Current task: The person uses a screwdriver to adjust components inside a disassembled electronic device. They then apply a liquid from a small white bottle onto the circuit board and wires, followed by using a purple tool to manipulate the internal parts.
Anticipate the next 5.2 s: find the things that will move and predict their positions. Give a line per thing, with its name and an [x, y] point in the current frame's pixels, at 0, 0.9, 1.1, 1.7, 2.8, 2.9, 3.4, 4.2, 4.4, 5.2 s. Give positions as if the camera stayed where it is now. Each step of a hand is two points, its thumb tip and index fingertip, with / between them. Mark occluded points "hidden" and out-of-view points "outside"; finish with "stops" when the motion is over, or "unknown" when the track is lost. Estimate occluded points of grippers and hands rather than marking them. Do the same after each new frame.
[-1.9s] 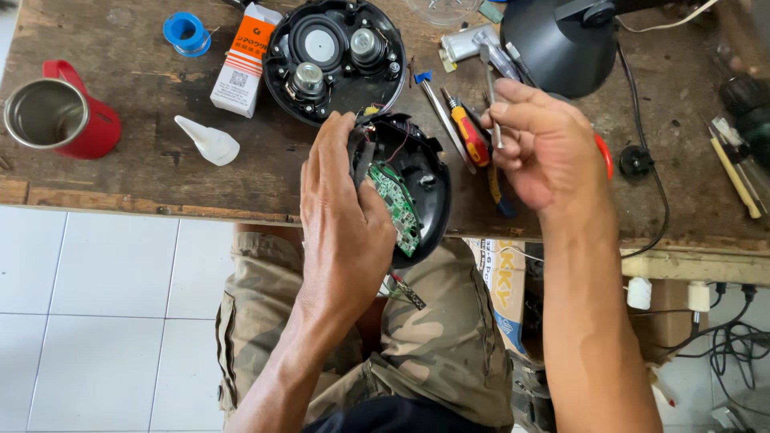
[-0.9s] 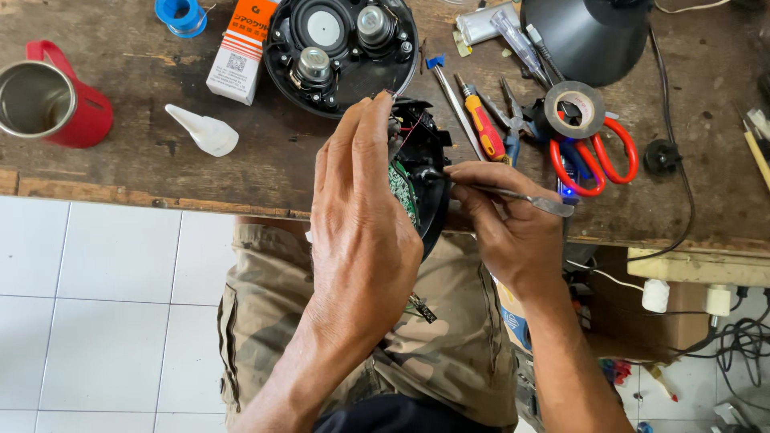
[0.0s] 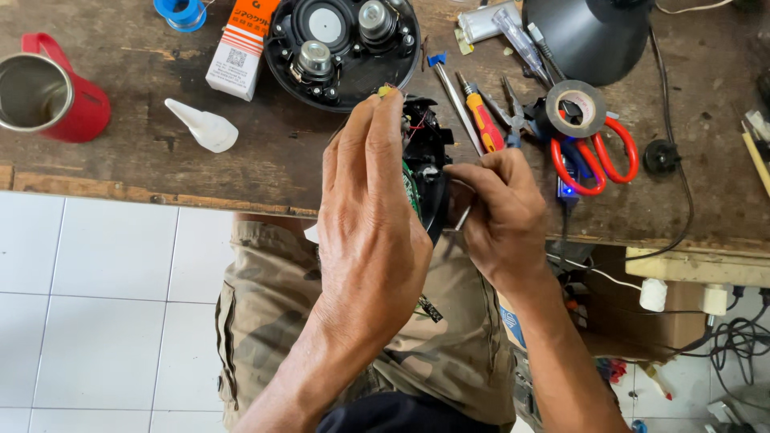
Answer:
round black housing with green circuit board: [415, 178] [415, 177] [416, 177] [420, 173] [418, 171] [420, 173] [423, 169] [423, 171] [422, 170] [395, 177]
thin metal pry tool with flat end: [469, 207] [460, 219] [460, 219] [477, 214] [458, 209] [457, 212] [479, 215] [458, 212] [461, 210] [486, 236]
left hand: [384, 190]/[396, 97] [381, 195]/[395, 104] [376, 198]/[392, 106] [389, 196]/[398, 92] [392, 185]/[395, 91] [394, 189]/[397, 90] [380, 206]/[395, 87] [395, 186]/[399, 87] [401, 192]/[400, 88] [349, 174]/[342, 93]
right hand: [462, 183]/[450, 169] [435, 178]/[428, 171] [436, 181]/[428, 173] [458, 178]/[455, 170] [435, 177]/[432, 170] [435, 179]/[429, 171] [459, 179]/[461, 166] [437, 178]/[433, 171] [435, 179]/[432, 170] [459, 201]/[472, 186]

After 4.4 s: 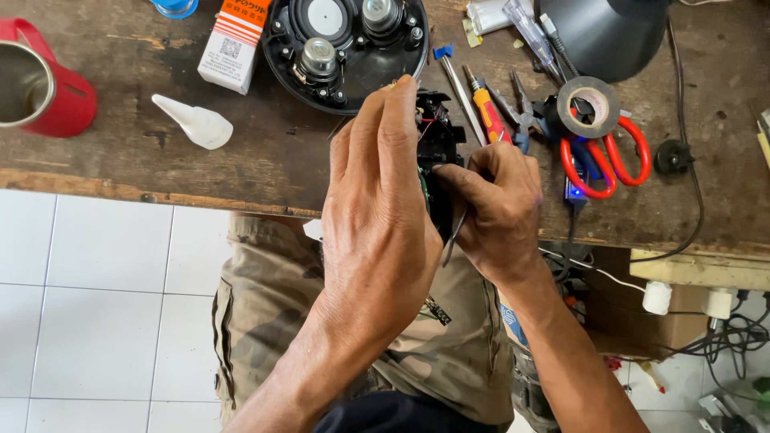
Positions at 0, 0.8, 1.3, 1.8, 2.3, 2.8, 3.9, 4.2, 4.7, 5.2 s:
round black housing with green circuit board: [427, 171] [398, 178] [405, 177] [395, 188] [393, 191] [392, 190] [393, 189] [392, 189] [388, 193] [377, 200]
thin metal pry tool with flat end: [466, 212] [492, 239] [490, 238] [500, 247] [542, 226] [532, 222] [525, 242] [525, 242] [553, 214] [495, 225]
left hand: [405, 196]/[406, 85] [349, 173]/[342, 88] [471, 185]/[480, 159] [437, 183]/[436, 203] [447, 185]/[437, 211] [446, 187]/[437, 211] [442, 187]/[437, 215] [441, 189]/[436, 215] [433, 190]/[433, 204] [430, 185]/[420, 188]
right hand: [439, 178]/[437, 169] [464, 202]/[478, 186] [475, 196]/[479, 192] [484, 211]/[477, 194] [517, 210]/[510, 185] [501, 207]/[497, 195] [496, 221]/[497, 205] [496, 220]/[495, 207] [543, 213]/[536, 193] [463, 212]/[475, 186]

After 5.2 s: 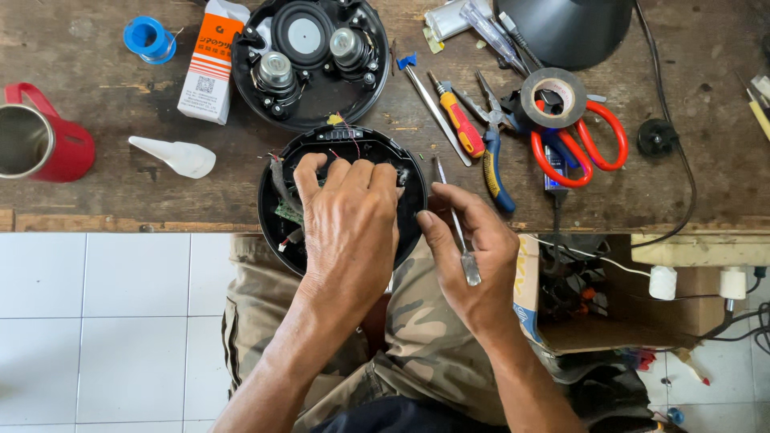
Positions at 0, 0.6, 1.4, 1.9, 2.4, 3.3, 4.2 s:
thin metal pry tool with flat end: [456, 220] [449, 212] [451, 212] [438, 183] [437, 183] [467, 228] [480, 228]
right hand: [424, 211]/[434, 185] [418, 209]/[428, 180] [420, 203]/[426, 179] [407, 167]/[417, 162] [406, 168]/[416, 161] [434, 210]/[436, 204] [449, 209]/[448, 205]

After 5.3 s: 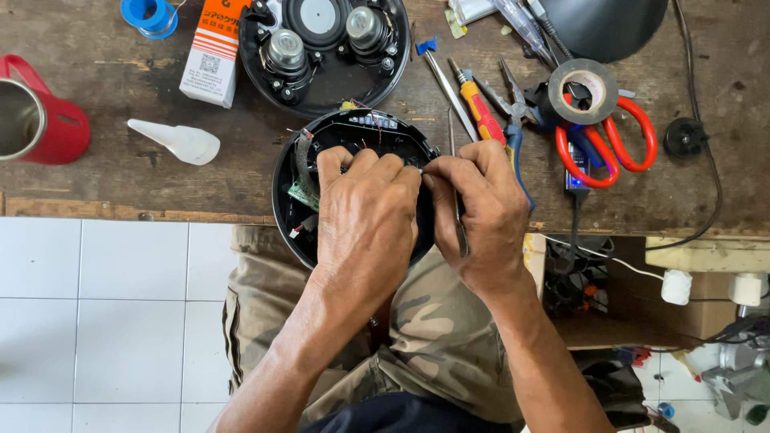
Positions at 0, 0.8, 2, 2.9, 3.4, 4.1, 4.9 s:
thin metal pry tool with flat end: [457, 186] [468, 198] [471, 237] [504, 244] [517, 251] [532, 234] [468, 207]
left hand: [408, 188]/[408, 200] [404, 185]/[401, 192] [422, 199]/[421, 202] [422, 196]/[419, 229] [427, 194]/[427, 214] [430, 198]/[435, 195] [425, 204]/[426, 217]
right hand: [432, 169]/[429, 170] [445, 183]/[440, 173] [448, 226]/[447, 216] [483, 238]/[476, 228] [496, 245]/[487, 235] [523, 243]/[507, 217] [464, 226]/[444, 197]

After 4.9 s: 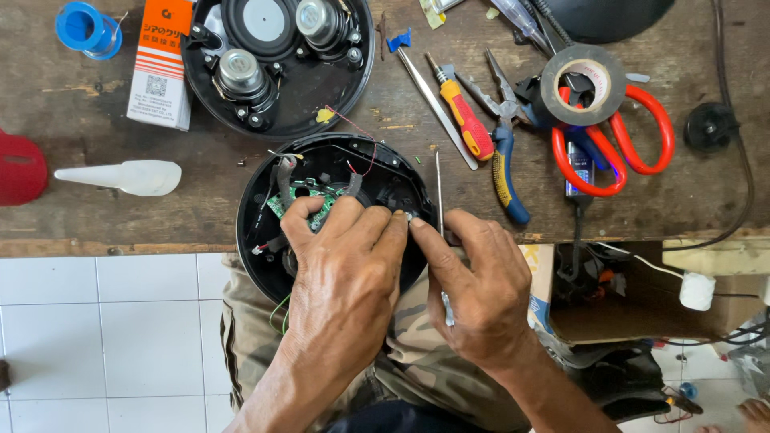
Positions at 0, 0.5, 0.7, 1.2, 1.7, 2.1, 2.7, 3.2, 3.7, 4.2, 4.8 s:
round black housing with green circuit board: [334, 223] [335, 226] [333, 224] [332, 226] [332, 223] [320, 229] [300, 184] [303, 186] [294, 202] stops
thin metal pry tool with flat end: [442, 235] [440, 234] [455, 241] [447, 243] [448, 239] [468, 229] [452, 194] [429, 160] stops
small white glue bottle: [138, 177] [138, 177] [138, 177] [138, 177] [138, 177] [138, 177] [138, 177] [138, 177] [138, 177] [135, 256] [360, 352]
white pointed bottle cap: [79, 174] [79, 174] [79, 174] [79, 174] [79, 174] [79, 174] [79, 174] [79, 174] [79, 174] [37, 291] [336, 369]
left hand: [394, 232]/[398, 245] [394, 235]/[398, 246] [397, 231]/[401, 232] [398, 234]/[401, 228] [413, 320]/[389, 260] [343, 332]/[361, 300] [271, 294]/[314, 276] [322, 283]/[330, 274] [113, 213]/outside [69, 281]/[51, 275] [349, 372]/[360, 375]
right hand: [442, 251]/[417, 222] [442, 253]/[416, 223] [439, 248]/[441, 222] [434, 251]/[436, 230] [433, 245]/[434, 224] [447, 231]/[446, 216] [431, 224]/[436, 190] [414, 220]/[428, 177] [435, 231]/[447, 188] [449, 309]/[458, 257] [355, 387]/[348, 346]

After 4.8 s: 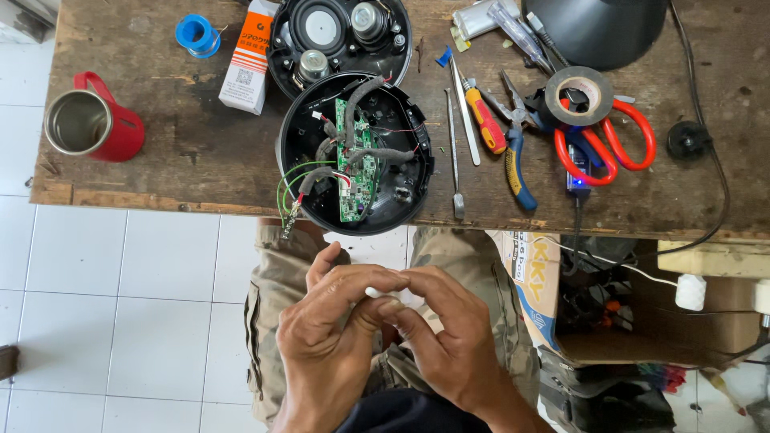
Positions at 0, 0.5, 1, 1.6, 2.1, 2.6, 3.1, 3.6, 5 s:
round black housing with green circuit board: [355, 154] [355, 154] [355, 154] [355, 154] [333, 153] [319, 158] [315, 156] stops
small white glue bottle: [387, 301] [400, 290] [396, 294] [467, 228] [468, 205] [443, 199] [437, 197] [432, 198] [421, 197]
white pointed bottle cap: [374, 292] [388, 278] [377, 276] [360, 253] [348, 238] [338, 238] stops
left hand: [387, 289]/[397, 289] [407, 287]/[416, 270] [393, 274]/[409, 271] [362, 266]/[389, 231] [328, 235]/[347, 228] [319, 239]/[339, 229] [321, 235]/[335, 227] [315, 236]/[334, 225] [326, 229]/[332, 226]
right hand: [389, 306]/[383, 279] [398, 301]/[389, 267] [396, 304]/[395, 275] [464, 236]/[466, 208] [466, 214]/[464, 189] [444, 206]/[430, 189] [440, 199]/[423, 188] [434, 198]/[416, 191] [430, 189]/[403, 190]

